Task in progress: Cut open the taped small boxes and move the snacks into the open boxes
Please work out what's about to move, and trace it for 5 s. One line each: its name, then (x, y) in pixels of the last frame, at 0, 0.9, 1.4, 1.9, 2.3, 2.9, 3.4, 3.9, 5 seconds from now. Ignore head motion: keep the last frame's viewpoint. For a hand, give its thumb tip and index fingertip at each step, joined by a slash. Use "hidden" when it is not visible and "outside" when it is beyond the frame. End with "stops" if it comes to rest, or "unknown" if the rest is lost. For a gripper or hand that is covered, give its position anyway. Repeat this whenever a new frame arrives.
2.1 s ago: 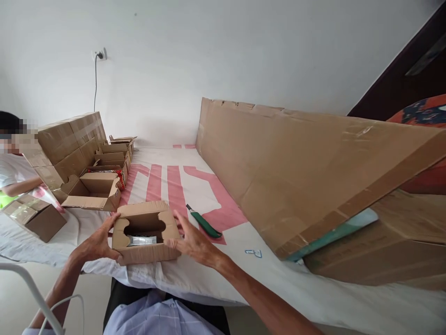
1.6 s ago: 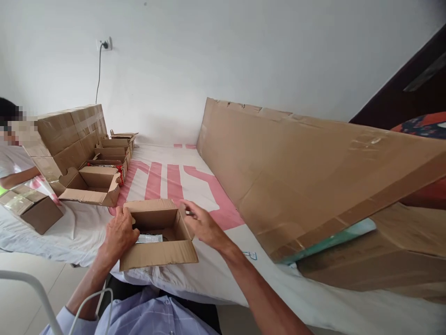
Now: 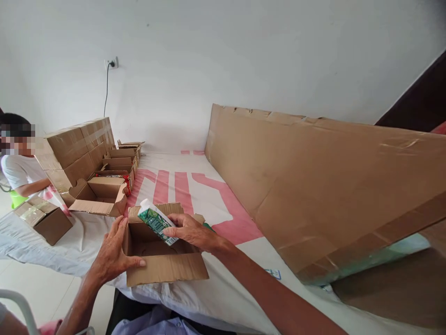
green drink carton: (158, 222) (163, 181) (161, 184) (161, 185) (160, 184) (160, 184) (168, 178) (185, 173) (200, 144)
open cardboard box with notched flaps: (99, 196) (99, 196) (99, 196) (99, 196) (99, 196) (99, 196) (99, 196) (99, 196) (113, 179)
left hand: (144, 258)/(131, 217) (151, 193)/(153, 179) (151, 194)/(153, 181) (151, 195)/(153, 181) (151, 195)/(153, 182) (152, 194)/(154, 181) (130, 205)/(133, 198) (101, 228)/(107, 207) (115, 190)/(112, 187)
right hand: (162, 233)/(159, 230) (154, 191)/(147, 193) (156, 191)/(147, 193) (155, 192)/(146, 193) (154, 192)/(145, 193) (154, 192)/(146, 193) (164, 193)/(155, 192) (177, 190)/(170, 191) (197, 178)/(188, 182)

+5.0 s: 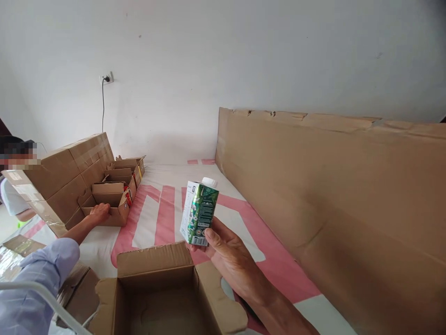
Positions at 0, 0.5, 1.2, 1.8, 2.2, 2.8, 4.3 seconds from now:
small open cardboard box: (162, 300) (162, 300) (162, 300) (162, 300) (162, 300) (162, 317) (101, 220)
green drink carton: (199, 213) (201, 209) (162, 214) (130, 222) (113, 221) hidden hidden
open cardboard box with notched flaps: (107, 204) (114, 195) (109, 197) stops
left hand: (111, 216)/(109, 211) (118, 204)/(115, 200) (116, 198)/(121, 176) (118, 224)/(126, 219) (110, 226)/(109, 220) unknown
right hand: (205, 227)/(192, 224) (204, 219)/(193, 219) (164, 223)/(161, 223) (145, 226)/(148, 222) (184, 240)/(175, 235) (199, 285)/(188, 254) (144, 234)/(144, 222)

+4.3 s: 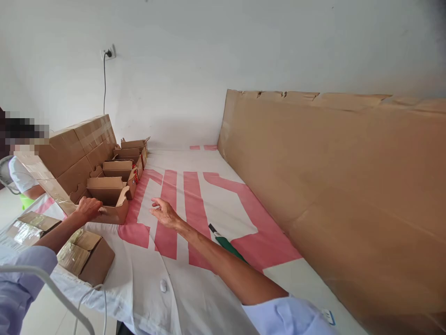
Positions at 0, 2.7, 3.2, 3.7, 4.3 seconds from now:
small open cardboard box: (106, 200) (98, 208) stops
green utility knife: (226, 245) (230, 260) (216, 266) (189, 292) (174, 275)
small taped cardboard box: (86, 257) hidden (91, 262) (126, 276) (151, 271)
right hand: (149, 211)/(149, 201) (233, 258)/(234, 258) (219, 257)/(225, 259) (199, 268)/(197, 267) (197, 251)/(195, 249)

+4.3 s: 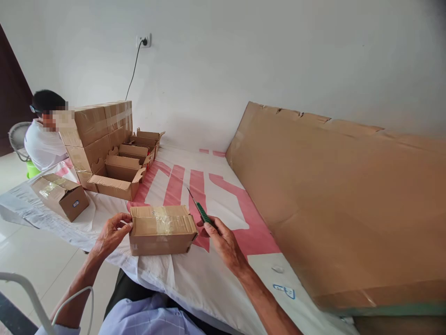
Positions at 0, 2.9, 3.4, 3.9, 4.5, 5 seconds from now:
green utility knife: (202, 212) (190, 207) (187, 207) (171, 206) (165, 206) (178, 209)
left hand: (133, 224)/(133, 223) (138, 227)/(145, 210) (142, 230)/(148, 216) (143, 230)/(149, 214) (143, 231)/(149, 214) (138, 229)/(147, 213)
right hand: (204, 220)/(200, 222) (193, 208)/(200, 217) (191, 208)/(184, 213) (177, 208)/(176, 216) (170, 208)/(172, 217) (184, 212)/(189, 222)

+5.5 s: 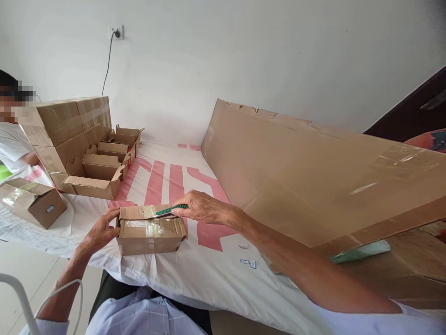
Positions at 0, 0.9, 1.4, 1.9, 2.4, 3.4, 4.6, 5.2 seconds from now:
green utility knife: (169, 210) (200, 229) (203, 234) (207, 239) stops
green and clear snack bag: hidden (149, 224) (149, 224) (149, 224) (149, 224) (152, 224) (150, 175) (134, 162)
left hand: (122, 231)/(133, 215) (128, 232)/(128, 204) (129, 242)/(128, 202) (125, 239)/(134, 204) (130, 219)/(133, 201) (140, 227)/(137, 225) (145, 205)/(144, 188) (132, 184)/(132, 175)
right hand: (168, 212)/(168, 219) (201, 233)/(198, 228) (161, 242)/(159, 212) (164, 237)/(158, 201) (170, 223)/(160, 203) (174, 224)/(178, 227) (139, 135)/(145, 146) (142, 177)/(141, 174)

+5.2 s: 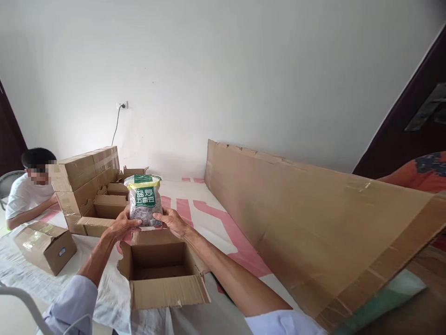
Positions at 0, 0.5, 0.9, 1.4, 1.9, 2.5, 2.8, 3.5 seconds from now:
green and clear snack bag: (144, 201) (147, 203) (147, 203) (148, 200) (148, 196) (151, 200) (156, 200) (216, 211)
right hand: (152, 215)/(151, 212) (155, 217)/(153, 212) (155, 217)/(153, 213) (156, 215)/(153, 211) (158, 213)/(153, 207) (160, 217)/(157, 212) (166, 214)/(163, 210) (211, 226)/(210, 227)

